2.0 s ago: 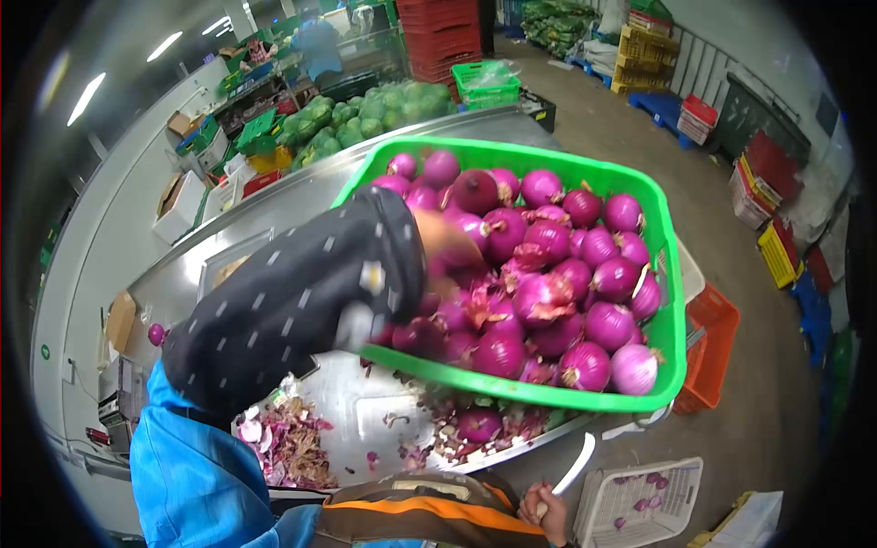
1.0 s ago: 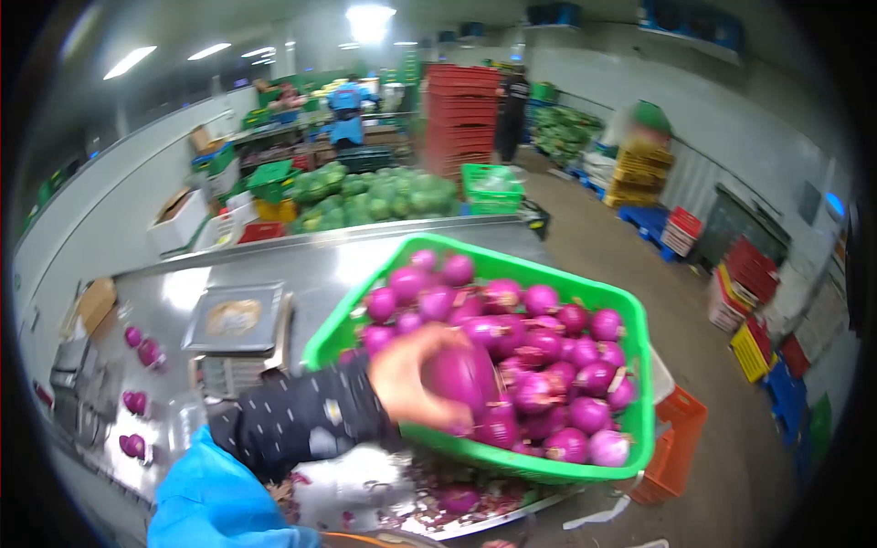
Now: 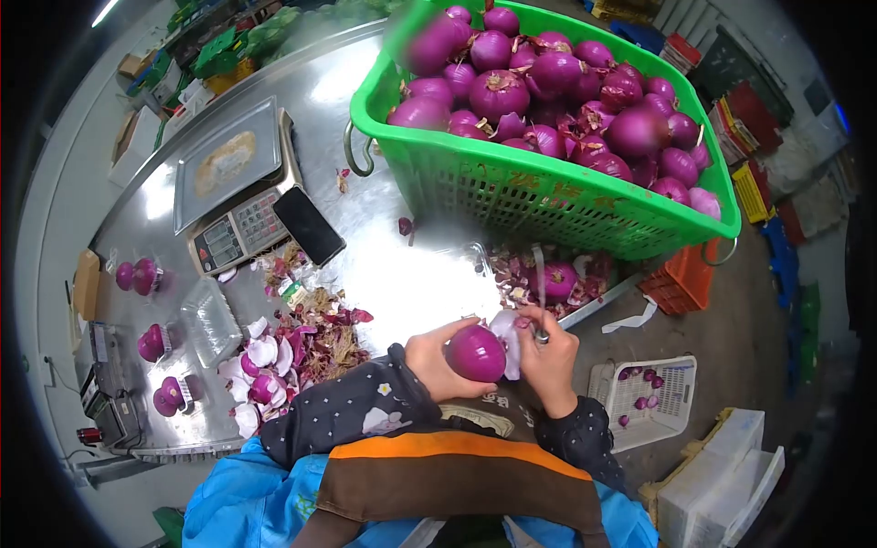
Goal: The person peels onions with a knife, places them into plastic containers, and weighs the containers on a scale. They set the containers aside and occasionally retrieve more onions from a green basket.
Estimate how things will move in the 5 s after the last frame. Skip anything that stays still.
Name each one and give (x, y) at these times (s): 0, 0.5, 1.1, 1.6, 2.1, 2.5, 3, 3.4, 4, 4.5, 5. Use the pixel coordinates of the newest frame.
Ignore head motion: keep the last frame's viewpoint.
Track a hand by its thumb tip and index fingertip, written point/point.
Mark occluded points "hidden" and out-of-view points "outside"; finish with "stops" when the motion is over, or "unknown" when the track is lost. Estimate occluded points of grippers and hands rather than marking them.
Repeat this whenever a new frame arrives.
curved knife: (540, 301) (556, 310) (512, 361) (543, 367) (559, 357) (560, 371) (514, 366) (583, 343) (598, 336) (515, 385) (517, 396)
dark red onion: (476, 353) (486, 350) (483, 347) (485, 368) (486, 365) (479, 357) (475, 363) (484, 370) (505, 339) (481, 374) (490, 397)
left hand: (488, 387)/(479, 326) (501, 384)/(500, 317) (506, 371)/(479, 315) (510, 395)/(487, 325) (508, 399)/(496, 333) (486, 363)/(490, 323) (488, 377)/(488, 336) (460, 386)/(511, 350) (496, 346)/(513, 315) (498, 410)/(505, 360) (494, 429)/(512, 373)
right hand: (524, 324)/(525, 312) (519, 345)/(526, 317) (537, 369)/(529, 361) (548, 364)/(542, 360) (527, 375)/(535, 341) (566, 353)/(561, 342) (538, 375)/(531, 365) (550, 358)/(541, 353) (536, 358)/(543, 324) (541, 372)/(534, 363) (542, 377)/(539, 368)

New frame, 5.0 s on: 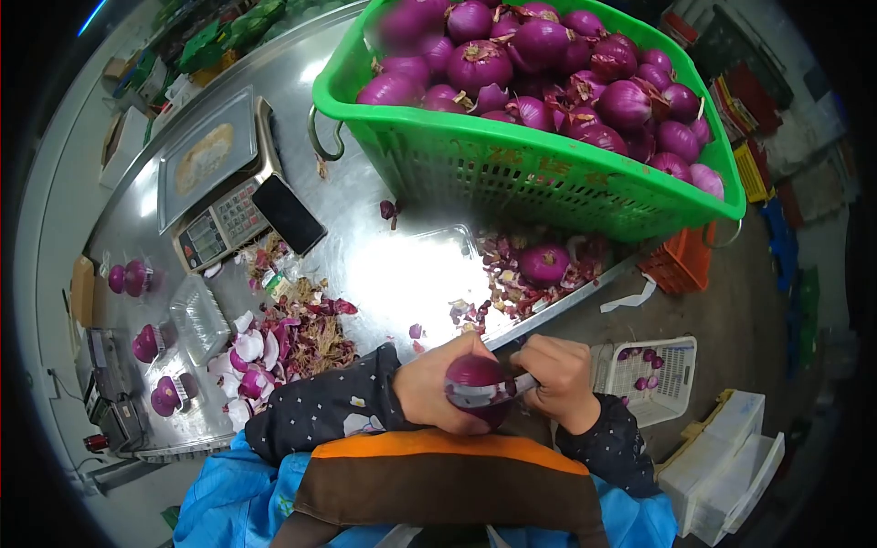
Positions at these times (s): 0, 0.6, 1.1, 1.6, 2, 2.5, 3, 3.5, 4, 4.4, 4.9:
curved knife: (503, 392) (569, 315) (575, 327) (631, 233) (649, 283) (651, 280) (638, 292) (634, 309) (573, 334) (579, 358) (503, 367)
dark red onion: (478, 389) (464, 305) (398, 278) stops
large red onion: hidden hidden hidden hidden hidden hidden hidden (574, 296) (498, 362) (485, 353) (485, 364)
left hand: (476, 429)/(496, 369) (481, 332)/(445, 268) (411, 298)/(387, 255) (409, 295)/(410, 246) (566, 70)/(579, 15) (576, 62)/(575, 31) (573, 54)/(562, 16) (576, 333)/(576, 244) (498, 399)/(501, 338) (505, 404)/(494, 323) (498, 411)/(493, 329)
right hand: (530, 372)/(526, 362) (561, 330)/(553, 319) (559, 351)/(549, 345) (601, 255)/(586, 249) (615, 293)/(608, 287) (633, 289)/(625, 288) (621, 303)/(614, 300) (590, 338)/(608, 277) (522, 354)/(530, 346) (561, 364)/(556, 351) (533, 373)/(527, 369)

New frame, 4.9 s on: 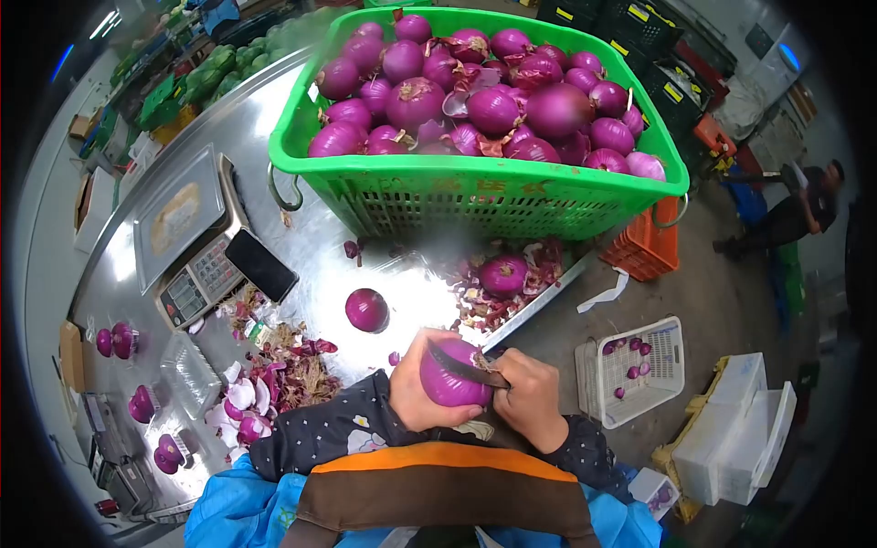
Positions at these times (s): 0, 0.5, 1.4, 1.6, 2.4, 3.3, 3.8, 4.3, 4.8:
curved knife: (474, 374) (532, 327) (482, 403) (490, 396) (532, 297) (554, 284) (403, 257) (429, 266) (312, 274)
dark red onion: (366, 310) (366, 310) (366, 310) (366, 310) (366, 310) (366, 310) (366, 310) (373, 308) (269, 344)
large red onion: (455, 373) (473, 383) (446, 404) (448, 404) (453, 331) (439, 331) (404, 286) (405, 286) (293, 308)
clear plastic container: (393, 300) (393, 300) (393, 300) (393, 300) (393, 300) (393, 300) (393, 300) (393, 303) (286, 328)
left hand: (476, 413)/(457, 340) (473, 423)/(490, 323) (448, 430)/(465, 371) (454, 438)/(468, 374) (454, 360)/(455, 291) (413, 315)/(464, 315) (375, 336)/(366, 315) (371, 334)/(359, 325) (287, 369)/(271, 349)
right hand: (504, 374)/(497, 372) (514, 359)/(494, 352) (500, 382)/(500, 376) (502, 379)/(507, 372) (492, 322)/(490, 290) (538, 313)/(543, 274) (408, 313)/(410, 260) (436, 291)/(436, 274) (324, 307)/(317, 298)

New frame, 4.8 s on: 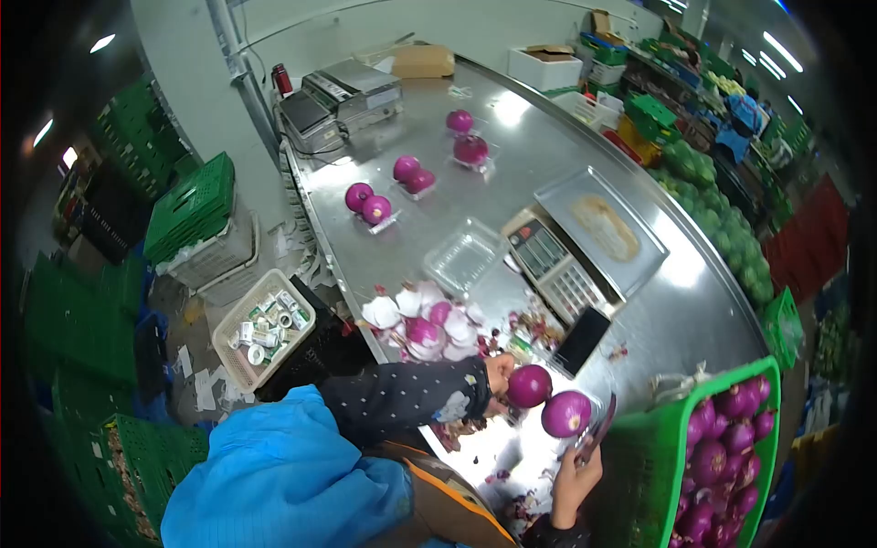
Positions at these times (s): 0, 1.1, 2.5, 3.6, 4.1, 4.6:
curved knife: (598, 436) (501, 192) (414, 150) (476, 503) outside outside
dark red onion: (529, 385) (462, 178) (387, 134) (387, 134) hidden hidden
large red onion: (566, 414) (485, 188) (401, 140) stops
clear plastic container: (547, 406) (474, 188) (396, 142) stops
clear plastic container: (465, 256) (465, 256) hidden (469, 254) (528, 464) (511, 416)
left hand: (502, 395)/(516, 373) (448, 177)/(447, 176) (350, 199)/(358, 171) (459, 296)/(472, 306) (549, 507)/(564, 515) outside/(706, 547)
right hand: (571, 448)/(577, 439) (491, 204)/(500, 205) (404, 152)/(408, 157) (452, 481)/(458, 479) outside outside

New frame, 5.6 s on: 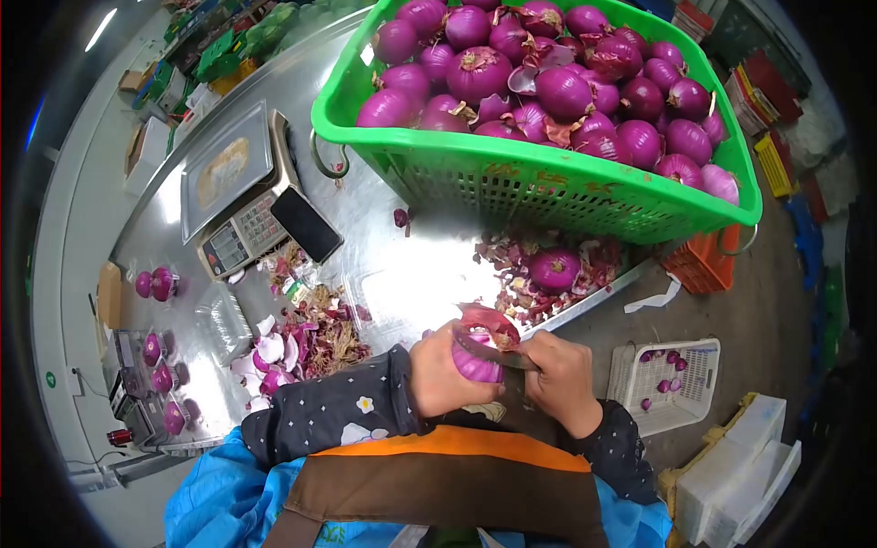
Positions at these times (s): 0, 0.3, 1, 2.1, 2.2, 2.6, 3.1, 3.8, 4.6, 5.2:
curved knife: (503, 358) (508, 365) (556, 353) (534, 354) (569, 354) (561, 327) (521, 367) (508, 351) (565, 349) (576, 358)
red onion with pale streaks: (480, 352) (477, 366) (473, 351) (476, 384) (476, 384) (489, 357) (465, 352) (471, 356) (371, 284) (370, 291)
small red onion: (563, 93) (563, 93) (563, 93) (563, 93) (563, 93) (563, 93) (563, 93) (563, 93) (563, 93) (545, 198)
left hand: (497, 389)/(494, 335) (493, 404)/(494, 338) (484, 379)/(478, 321) (470, 421)/(497, 372) (474, 419)/(497, 364) (477, 372)/(511, 328) (487, 387)/(469, 340) (484, 387)/(468, 338) (396, 305)/(365, 272) (566, 100)/(570, 80)
right hand: (533, 361)/(521, 356) (528, 370)/(520, 367) (499, 363)/(507, 346) (541, 359)/(533, 357) (552, 356)/(544, 354) (529, 346)/(514, 321) (539, 352)/(527, 339) (526, 355)/(514, 345) (559, 359)/(544, 351) (559, 366)/(555, 359)

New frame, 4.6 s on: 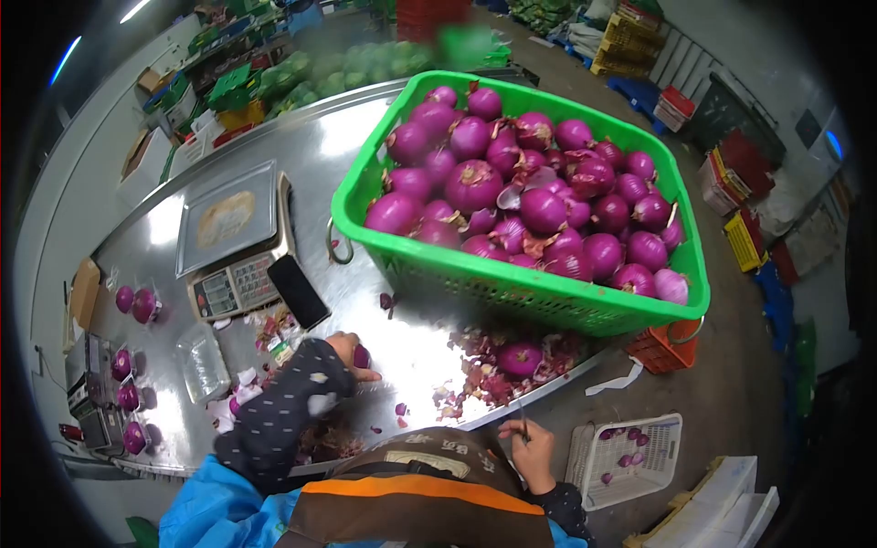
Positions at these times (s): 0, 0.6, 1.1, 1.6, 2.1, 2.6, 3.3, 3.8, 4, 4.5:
curved knife: (525, 426) (534, 433) (576, 421) (484, 441) (514, 427) (536, 421) (490, 433) (535, 401) (541, 409) (523, 420)
small red onion: (543, 210) (517, 305) (480, 409) (457, 431) (456, 441) (466, 422) (462, 439) (467, 421) (459, 416) (392, 359)
left hand: (380, 380)/(353, 347) (544, 216)/(550, 197) (486, 410)/(496, 380) (467, 456)/(461, 411) (466, 464)/(469, 420) (473, 451)/(475, 410) (472, 463)/(474, 420) (460, 441)/(471, 395) (456, 433)/(463, 392) (406, 359)/(376, 367)
right hand: (519, 434)/(505, 427) (519, 440)/(515, 434) (534, 429)/(531, 415) (506, 432)/(496, 427) (514, 433)/(504, 429) (485, 434)/(492, 397) (508, 427)/(501, 426) (508, 417)/(498, 401) (488, 425)/(495, 415) (503, 431)/(506, 424)

